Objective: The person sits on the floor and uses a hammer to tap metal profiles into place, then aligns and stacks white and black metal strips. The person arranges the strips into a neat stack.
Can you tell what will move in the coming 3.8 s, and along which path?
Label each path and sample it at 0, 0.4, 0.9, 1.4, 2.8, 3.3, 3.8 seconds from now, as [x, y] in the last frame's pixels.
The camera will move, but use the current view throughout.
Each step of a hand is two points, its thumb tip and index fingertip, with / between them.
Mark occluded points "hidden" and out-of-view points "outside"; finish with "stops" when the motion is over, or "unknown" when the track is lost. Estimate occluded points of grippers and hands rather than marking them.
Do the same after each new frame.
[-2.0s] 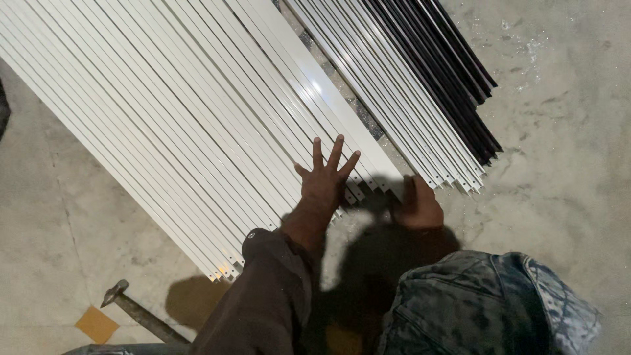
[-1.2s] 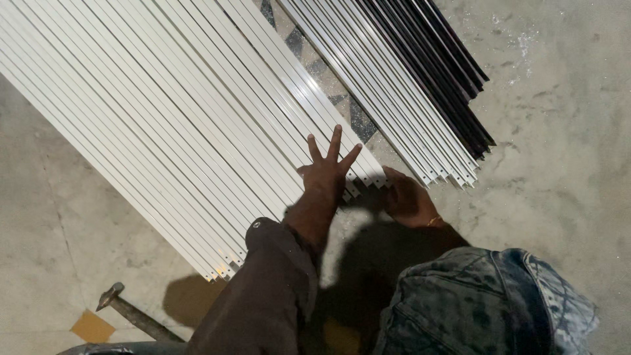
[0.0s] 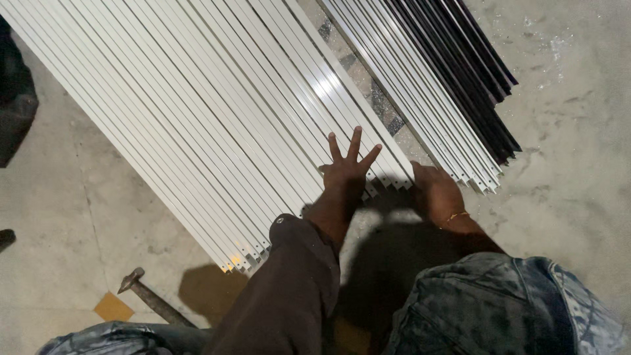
white metal strip: hidden [380, 89] [367, 93] [355, 95] hidden hidden hidden
white metal strip: hidden hidden [390, 93] [371, 95] hidden hidden hidden
white metal strip: hidden hidden hidden hidden [374, 90] [362, 88] hidden
white metal strip: hidden hidden hidden hidden [405, 91] [377, 87] [365, 85]
left hand: [352, 175]/[380, 143] [348, 184]/[382, 141] [349, 174]/[381, 142] [358, 169]/[384, 141] [348, 178]/[381, 142] [347, 175]/[380, 142] [394, 171]/[415, 142]
right hand: [417, 188]/[409, 164] [413, 184]/[410, 161] [426, 195]/[435, 176] [432, 185]/[439, 174] [425, 185]/[445, 172] [433, 178]/[442, 166] [428, 181]/[440, 164]

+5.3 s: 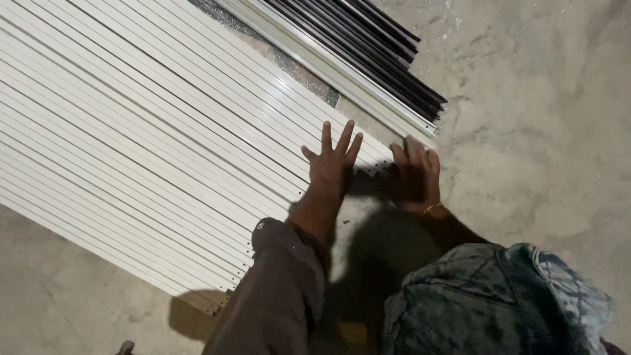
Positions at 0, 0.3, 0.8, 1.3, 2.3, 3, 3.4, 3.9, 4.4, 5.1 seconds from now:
white metal strip: [323, 71] [313, 74] [299, 74] [296, 70] hidden hidden hidden hidden hidden hidden
white metal strip: [342, 65] [342, 65] [342, 65] [334, 60] [292, 67] [317, 50] [317, 50] [317, 50] [317, 50] hidden
black metal strip: hidden hidden hidden hidden [334, 52] [326, 46] [305, 55] [257, 28] outside [247, 16]
black metal strip: hidden hidden hidden hidden hidden hidden hidden hidden outside [250, 11]
left hand: [349, 166]/[360, 133] [347, 165]/[361, 133] [348, 165]/[362, 133] [346, 167]/[368, 132] [366, 158]/[372, 124] [350, 161]/[366, 123] [345, 162]/[358, 126] [305, 175]/[317, 130] [320, 105]/[323, 81] [324, 89]/[318, 73]
right hand: [386, 170]/[397, 144] [403, 149]/[410, 135] [398, 150]/[401, 148] [390, 156]/[403, 130] [397, 142]/[401, 128] [427, 121]/[428, 117] [418, 130]/[421, 128] [399, 148]/[402, 131] [451, 179]/[447, 159] [372, 128]/[389, 113]

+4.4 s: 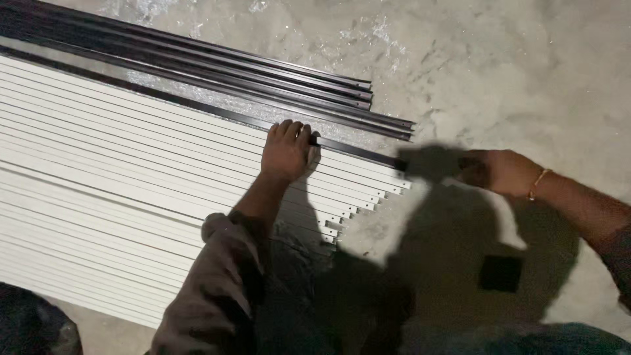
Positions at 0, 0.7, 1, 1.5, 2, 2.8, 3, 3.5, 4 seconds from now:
black metal strip: [202, 106] [223, 115] stops
black metal strip: [207, 85] [228, 106] [227, 106] stops
black metal strip: hidden [238, 84] [238, 84] [224, 88] [220, 87] [223, 92] [226, 92] [228, 97] [230, 108]
left hand: [313, 152]/[309, 131] [310, 140]/[301, 129] [311, 139]/[307, 118] [314, 139]/[301, 125] [314, 137]/[301, 129] [314, 137]/[302, 131] [314, 139]/[301, 127] [314, 139]/[304, 114] [316, 140]/[309, 118]
right hand: [460, 178]/[452, 157] [365, 156]/[375, 139] [363, 158]/[373, 144] [382, 148]/[391, 125] [376, 144]/[384, 136] [379, 152]/[386, 127] [377, 150]/[384, 125] [369, 150]/[368, 130] [364, 138]/[368, 121]

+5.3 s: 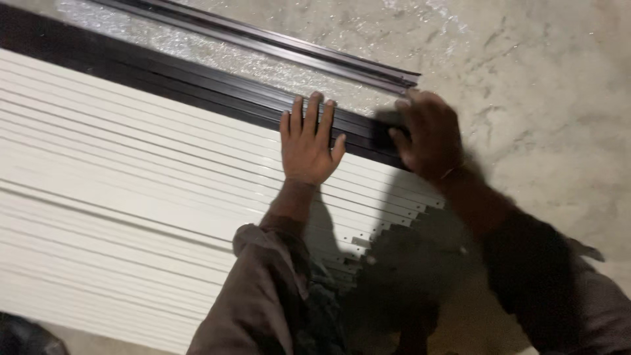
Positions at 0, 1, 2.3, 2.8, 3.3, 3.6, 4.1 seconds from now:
black metal strip: [276, 41] [272, 77] [276, 79] hidden hidden hidden hidden
black metal strip: [291, 37] [291, 37] [270, 68] [272, 71] [274, 64] [268, 60] [267, 65]
left hand: [342, 135]/[330, 100] [354, 135]/[341, 97] stops
right hand: [394, 132]/[401, 105] [410, 108]/[414, 107] [384, 98]/[384, 93] [383, 95]/[384, 92] [377, 89]/[380, 90] [379, 89]/[382, 87] [377, 103]/[379, 88]

